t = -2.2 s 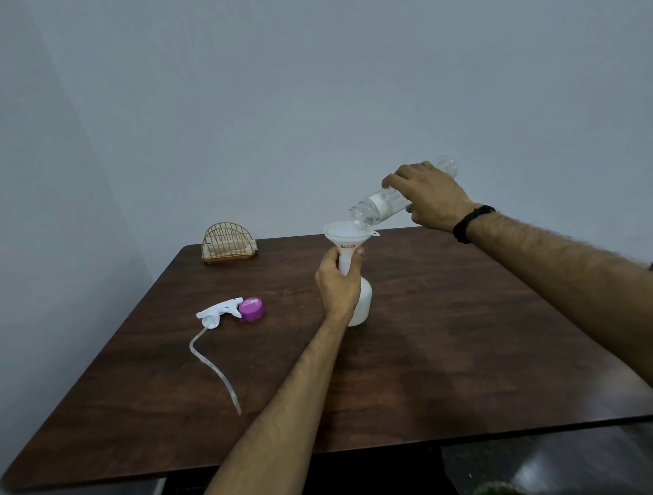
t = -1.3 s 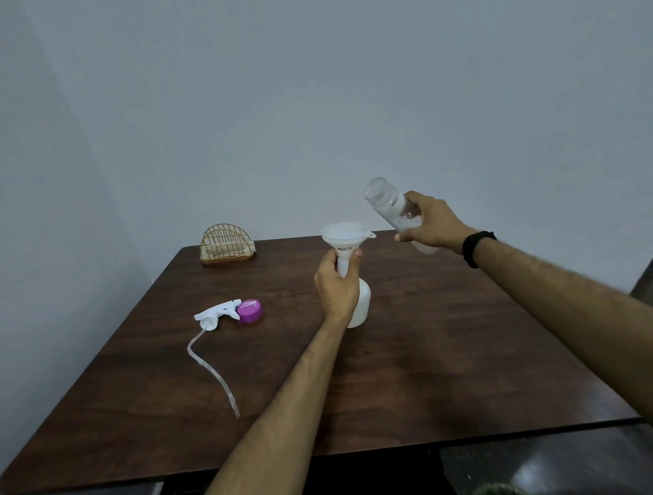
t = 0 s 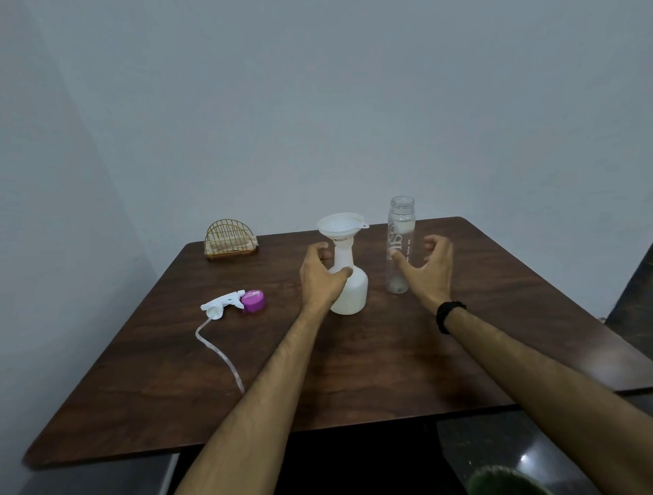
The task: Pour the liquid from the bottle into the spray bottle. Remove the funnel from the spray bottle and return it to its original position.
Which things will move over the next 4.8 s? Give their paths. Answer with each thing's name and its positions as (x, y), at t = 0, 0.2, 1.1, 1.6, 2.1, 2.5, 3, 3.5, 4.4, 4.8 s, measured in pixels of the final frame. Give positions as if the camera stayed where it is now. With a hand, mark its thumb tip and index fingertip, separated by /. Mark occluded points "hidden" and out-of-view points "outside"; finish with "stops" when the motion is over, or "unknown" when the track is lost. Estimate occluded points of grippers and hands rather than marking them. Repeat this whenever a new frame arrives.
purple bottle cap: (253, 300) (253, 300) (269, 294) (279, 252) (370, 182) (406, 199) (408, 204) (402, 209) (411, 206) (410, 209)
left hand: (349, 268)/(326, 247) (332, 275)/(310, 253) (271, 303)/(266, 283) (288, 241)/(284, 248) (380, 185)/(370, 175) (411, 207)/(399, 197) (418, 213)/(425, 185) (429, 208)/(398, 190) (426, 216)/(405, 203) (424, 216)/(410, 205)
right hand: (393, 254)/(424, 242) (377, 269)/(389, 275) (281, 314)/(288, 319) (303, 307)/(309, 319) (399, 243)/(433, 230) (384, 243)/(402, 223) (384, 246)/(404, 223) (383, 244)/(405, 222) (390, 247)/(406, 225) (393, 249)/(407, 227)

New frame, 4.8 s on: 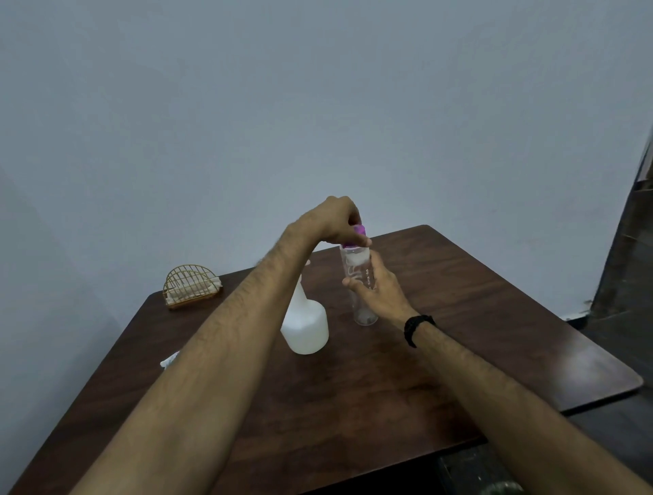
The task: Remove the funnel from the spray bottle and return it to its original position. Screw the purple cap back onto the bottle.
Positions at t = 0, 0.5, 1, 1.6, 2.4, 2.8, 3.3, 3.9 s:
clear plastic water bottle: (359, 276) (360, 277) (358, 276) (357, 275) (423, 256) (422, 245) (402, 214) (401, 208)
purple bottle cap: (356, 234) (353, 233) (353, 233) (353, 233) (422, 214) (421, 206) (400, 183) (399, 178)
white plastic funnel: (295, 263) (295, 263) (287, 263) (299, 220) (384, 290) (385, 288) (378, 247) (375, 241)
left hand: (368, 241)/(355, 230) (276, 220)/(284, 199) (305, 281)/(297, 274) (307, 235)/(301, 248) (374, 278)/(370, 284) (393, 292)/(379, 286) (384, 250)/(372, 250) (387, 248)/(350, 239)
right hand: (344, 277)/(358, 251) (344, 278)/(357, 253) (344, 279)/(358, 255) (344, 276)/(358, 252) (406, 265)/(424, 246) (407, 274)/(424, 252) (393, 238)/(405, 226) (391, 234)/(421, 222)

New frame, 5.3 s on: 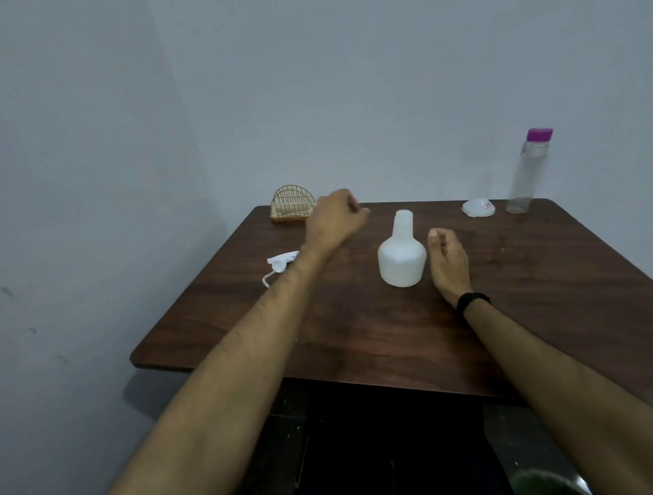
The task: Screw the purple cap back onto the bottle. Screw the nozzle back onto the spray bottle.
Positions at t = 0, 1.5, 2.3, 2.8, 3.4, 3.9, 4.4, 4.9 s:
white trigger nozzle with tube: (283, 260) (369, 122) (385, 55) (380, 97) (400, 181) (406, 193) (406, 193) (410, 198)
left hand: (365, 209)/(357, 211) (371, 132)/(380, 136) (387, 70)/(398, 77) (381, 113)/(387, 120) (406, 199)/(404, 202) (412, 215)/(405, 212) (408, 209)/(402, 204) (404, 213)/(404, 210)
right hand: (433, 233)/(429, 234) (374, 238)/(382, 221) (427, 179)/(420, 174) (403, 206)/(398, 210) (397, 223)/(396, 220) (397, 225)/(394, 223) stops

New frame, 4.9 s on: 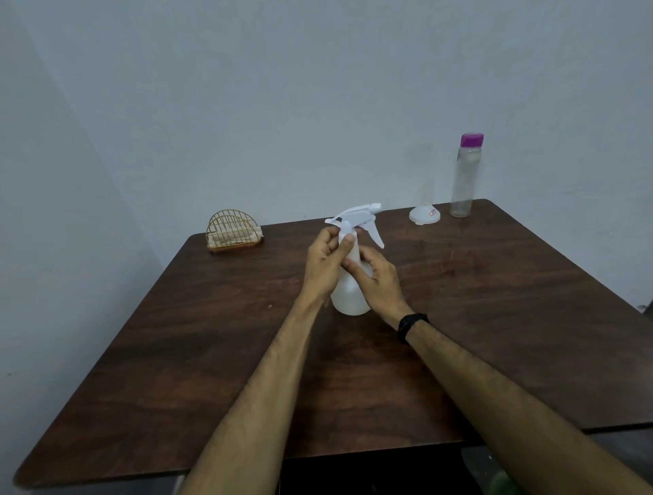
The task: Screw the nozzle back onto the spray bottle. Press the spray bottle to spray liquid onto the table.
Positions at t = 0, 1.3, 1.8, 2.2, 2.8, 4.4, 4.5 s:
white spray bottle body: (350, 291) (351, 291) (350, 291) (352, 292) (359, 285) (436, 332) hidden
white trigger nozzle with tube: (355, 217) (344, 226) (341, 224) (342, 225) (342, 227) (376, 268) hidden
left hand: (350, 238)/(350, 233) (352, 239)/(349, 229) (351, 235)/(358, 233) (351, 237)/(352, 233) (377, 268)/(360, 260) (451, 311)/(428, 299) unknown
right hand: (344, 257)/(343, 248) (347, 260)/(344, 254) (345, 264)/(345, 253) (345, 266)/(348, 254) (371, 260)/(367, 238) unknown

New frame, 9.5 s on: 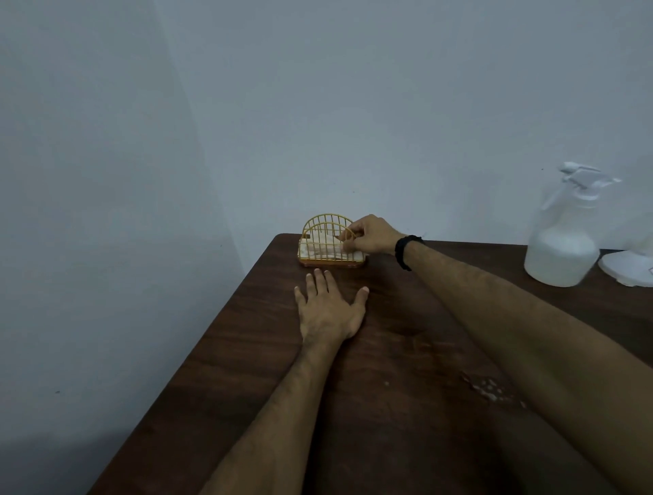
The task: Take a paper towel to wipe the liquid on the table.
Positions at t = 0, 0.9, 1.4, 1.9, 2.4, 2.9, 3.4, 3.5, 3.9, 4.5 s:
white paper towel: hidden (341, 242) (351, 227) (448, 230) (455, 291) (494, 318) (505, 313) (521, 318) (498, 338) (508, 429)
left hand: (364, 286)/(323, 269) (363, 286)/(323, 269) (364, 285)/(323, 269) (379, 264)/(367, 267) (437, 264)/(436, 269) (474, 264)/(478, 290) (474, 309)/(463, 297) (441, 317)/(429, 304) (378, 332)/(361, 308) (370, 340)/(353, 313)
right hand: (342, 246)/(344, 246) (341, 238)/(341, 240) (366, 208)/(366, 214) (437, 198)/(434, 207) (446, 266)/(445, 264) (486, 290)/(475, 281) (510, 313)/(507, 297) (526, 314)/(518, 301) (519, 347)/(504, 337) (517, 410)/(498, 420)

